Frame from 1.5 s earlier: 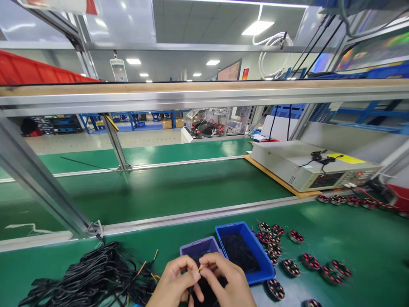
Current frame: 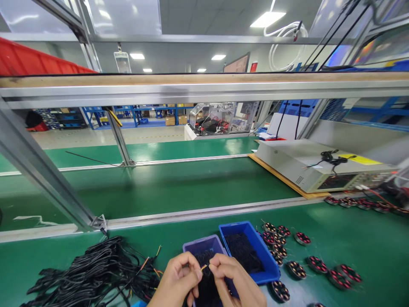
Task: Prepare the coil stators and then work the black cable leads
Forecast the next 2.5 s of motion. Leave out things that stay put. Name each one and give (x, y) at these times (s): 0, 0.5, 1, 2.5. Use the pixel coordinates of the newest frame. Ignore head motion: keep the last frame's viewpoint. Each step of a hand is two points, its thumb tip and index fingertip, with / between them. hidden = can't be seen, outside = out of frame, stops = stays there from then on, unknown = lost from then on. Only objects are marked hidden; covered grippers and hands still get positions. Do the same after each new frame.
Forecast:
black cable with colored leads: (195, 283) (195, 285) (198, 287) (204, 285)
left hand: (203, 263)/(198, 275) (205, 265)/(200, 277) (205, 270)/(202, 275) (206, 276)/(202, 283)

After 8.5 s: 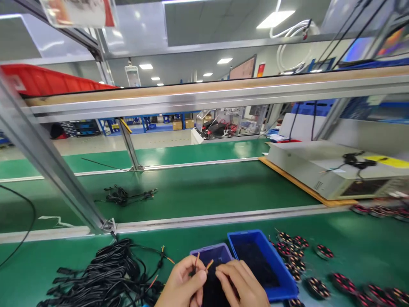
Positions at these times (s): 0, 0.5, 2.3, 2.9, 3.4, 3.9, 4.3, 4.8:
black cable with colored leads: (197, 276) (200, 281) (202, 288) (208, 297) (209, 300) (209, 300) (209, 300) (207, 292)
left hand: (206, 267)/(205, 274) (208, 268)/(205, 281) (210, 277)/(206, 287) (218, 292)/(212, 298) (219, 296)/(214, 302) (220, 299)/(215, 303) (219, 297)/(214, 303) (211, 288)/(214, 293)

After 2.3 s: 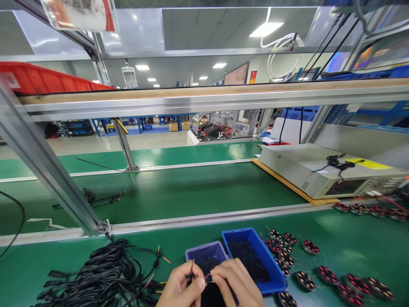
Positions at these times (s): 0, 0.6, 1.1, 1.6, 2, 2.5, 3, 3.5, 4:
black cable with colored leads: (197, 283) (202, 291) (203, 294) (203, 294) (203, 294) (201, 287) (198, 290) (193, 285) (199, 301)
left hand: (204, 272)/(201, 283) (211, 285)/(206, 293) (213, 289)/(208, 296) (213, 292)/(209, 297) (213, 290)/(208, 297) (206, 282)/(208, 288) (207, 290)/(207, 280) (191, 270)/(204, 273) (194, 281)/(202, 288)

